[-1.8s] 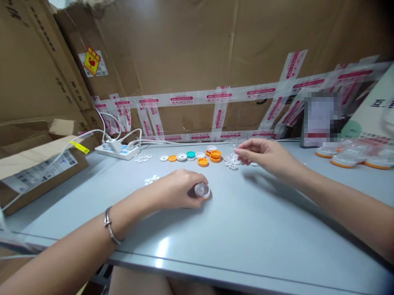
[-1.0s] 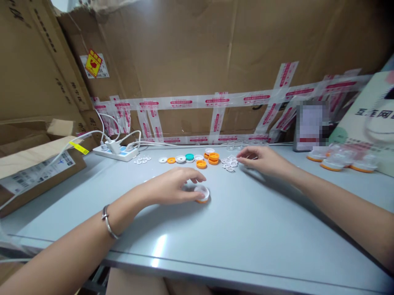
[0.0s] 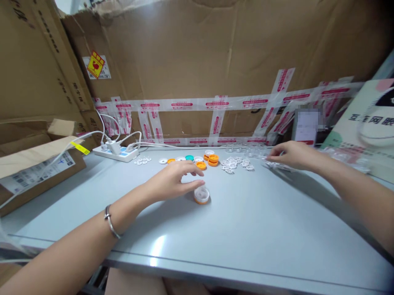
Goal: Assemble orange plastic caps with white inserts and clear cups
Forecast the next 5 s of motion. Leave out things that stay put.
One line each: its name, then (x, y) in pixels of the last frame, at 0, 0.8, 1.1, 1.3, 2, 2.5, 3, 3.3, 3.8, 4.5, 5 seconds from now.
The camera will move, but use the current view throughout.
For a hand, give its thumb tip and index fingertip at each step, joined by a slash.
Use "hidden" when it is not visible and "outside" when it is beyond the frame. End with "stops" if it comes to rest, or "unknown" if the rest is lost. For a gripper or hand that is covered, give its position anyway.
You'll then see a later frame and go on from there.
white plastic basket stem: (268, 161) (203, 162) (203, 162) (203, 164) (210, 173) (210, 172) (211, 177) (211, 177) (211, 172) (200, 223) (200, 229)
white lattice basket piece: hidden hidden (228, 171) (226, 167) (218, 167) (213, 171) (213, 176) (213, 176) (212, 173) (201, 223) (200, 231)
white lattice basket piece: hidden hidden hidden hidden hidden hidden hidden hidden (226, 167) (215, 195) (207, 222)
left hand: (203, 182)/(204, 179) (206, 165)/(202, 162) (203, 166)/(200, 163) (204, 168)/(201, 164) (205, 177)/(206, 179) (206, 175)/(208, 176) (208, 179)/(209, 182) (208, 181)/(210, 180) (205, 174)/(205, 178) (191, 228)/(196, 230) (189, 237)/(196, 236)
right hand: (266, 160)/(271, 163) (228, 160)/(231, 162) (228, 173)/(229, 174) (226, 171)/(229, 172) (218, 168)/(216, 164) (213, 174)/(211, 168) (213, 180)/(215, 176) (214, 171)/(213, 179) (227, 169)/(223, 166) (207, 204)/(203, 192) (204, 233)/(200, 222)

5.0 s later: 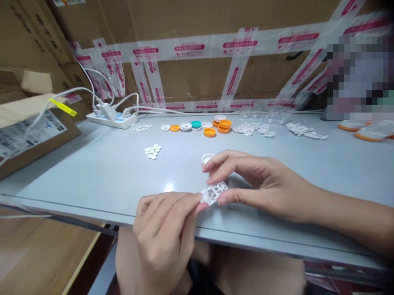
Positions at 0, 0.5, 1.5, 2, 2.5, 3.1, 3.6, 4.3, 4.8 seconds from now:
orange cap with white inner ring: (208, 159) (208, 159) (208, 159) (208, 159) (208, 159) (218, 189) (215, 187) (210, 177) (212, 176)
white plastic basket stem: (209, 196) (210, 199) (209, 195) (211, 186) (211, 148) (211, 159) (213, 179) (211, 172) (212, 173)
white lattice basket piece: (209, 197) (210, 201) (210, 196) (212, 185) (211, 147) (211, 157) (212, 176) (210, 170) (211, 171)
white lattice basket piece: (220, 188) (217, 196) (216, 191) (215, 181) (213, 146) (213, 156) (214, 176) (212, 170) (213, 171)
left hand: (195, 204)/(204, 203) (196, 204)/(206, 203) (198, 203)/(205, 202) (204, 204)/(206, 196) (200, 202)/(201, 183) (228, 200)/(203, 183) (216, 193)/(209, 185) (212, 183)/(205, 177) (212, 183)/(208, 176)
right hand: (216, 200)/(210, 189) (213, 208)/(213, 199) (215, 207)/(209, 190) (215, 185)/(217, 170) (212, 143)/(211, 141) (211, 158)/(208, 155) (214, 175)/(205, 176) stops

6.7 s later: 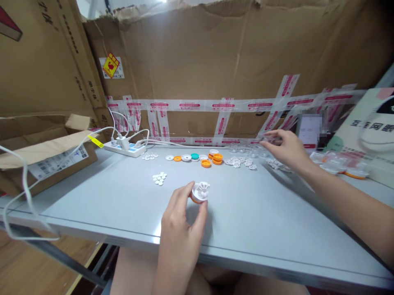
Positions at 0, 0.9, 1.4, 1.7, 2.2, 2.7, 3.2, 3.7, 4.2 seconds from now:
orange cap with white inner ring: (199, 194) (209, 192) (207, 192) (206, 192) (205, 192) (205, 191) (204, 191) (204, 193) (205, 195)
white plastic basket stem: (203, 188) (210, 178) (208, 178) (208, 177) (208, 177) (208, 177) (207, 177) (208, 179) (209, 180)
white lattice basket piece: (202, 188) (209, 177) (207, 177) (207, 176) (206, 176) (206, 175) (206, 175) (206, 177) (207, 179)
white lattice basket piece: (205, 188) (211, 177) (209, 177) (210, 176) (209, 176) (209, 176) (208, 175) (209, 177) (210, 179)
clear plastic cup: (266, 140) (215, 171) (211, 175) (211, 175) (211, 176) (210, 176) (209, 176) (210, 178) (211, 180)
left hand: (200, 202)/(200, 185) (213, 195)/(208, 188) (212, 195)/(207, 188) (212, 195)/(206, 187) (211, 195)/(205, 188) (211, 195)/(205, 187) (210, 196)/(204, 187) (211, 195)/(205, 188) (212, 198)/(206, 189)
right hand: (260, 142)/(261, 136) (214, 174)/(209, 163) (212, 181)/(205, 168) (210, 181)/(206, 168) (210, 181)/(205, 169) (211, 180)/(204, 169) (209, 181)/(206, 170) (207, 188)/(211, 175) (210, 189)/(214, 178)

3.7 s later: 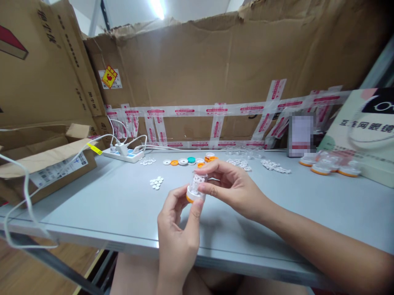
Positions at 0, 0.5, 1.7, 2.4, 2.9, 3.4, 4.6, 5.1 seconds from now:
orange cap with white inner ring: (195, 195) (196, 197) (197, 197) (194, 196) (196, 197) (196, 197) hidden (347, 170)
clear plastic cup: (199, 180) (200, 182) (203, 183) (197, 181) (198, 182) (202, 183) hidden (349, 162)
right hand: (196, 191)/(200, 178) (197, 191)/(203, 180) (195, 188)/(206, 180) (195, 187)/(193, 180) (198, 188)/(193, 179) (194, 194)/(192, 188) unknown

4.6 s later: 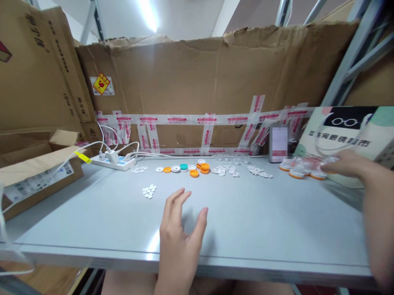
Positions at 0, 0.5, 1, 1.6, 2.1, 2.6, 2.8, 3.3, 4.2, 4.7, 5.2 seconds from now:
small white gear: hidden hidden hidden hidden (138, 169) (154, 171) (181, 182) (197, 189) hidden hidden hidden
round white insert: (175, 168) (175, 168) (175, 168) (175, 168) (175, 168) (175, 168) (175, 168) (175, 169) (198, 215) (197, 212) (196, 213)
left hand: (199, 209)/(192, 194) (199, 210)/(194, 196) (197, 210)/(196, 200) (163, 194)/(167, 203) (142, 167)/(140, 163) (152, 171)/(153, 172) (179, 181)/(182, 184) (177, 168)/(174, 164) (200, 226)/(199, 207) (199, 220)/(200, 206) (198, 218)/(200, 207)

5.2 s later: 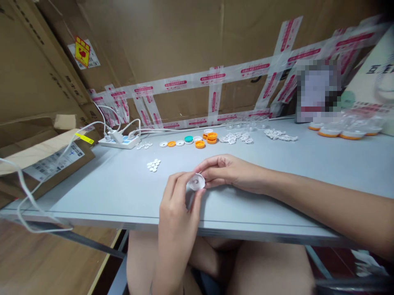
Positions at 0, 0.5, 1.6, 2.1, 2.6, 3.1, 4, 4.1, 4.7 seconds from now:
round white insert: (196, 182) (197, 182) (202, 163) (202, 159) (201, 159) (199, 162) (204, 150) stops
small white gear: hidden hidden hidden (146, 156) (147, 155) (153, 141) (201, 145) stops
left hand: (198, 187)/(200, 176) (199, 189)/(199, 175) (145, 158)/(146, 157) (144, 158)/(143, 158) (142, 157)/(144, 157) (153, 142)/(153, 143) (198, 146)/(201, 145) (198, 146)/(199, 146) (196, 148)/(201, 148)
right hand: (197, 177)/(194, 175) (197, 180)/(192, 172) (200, 165)/(199, 161) (200, 164)/(199, 157) (200, 164)/(198, 158) (199, 168)/(194, 159) (201, 153)/(194, 143) stops

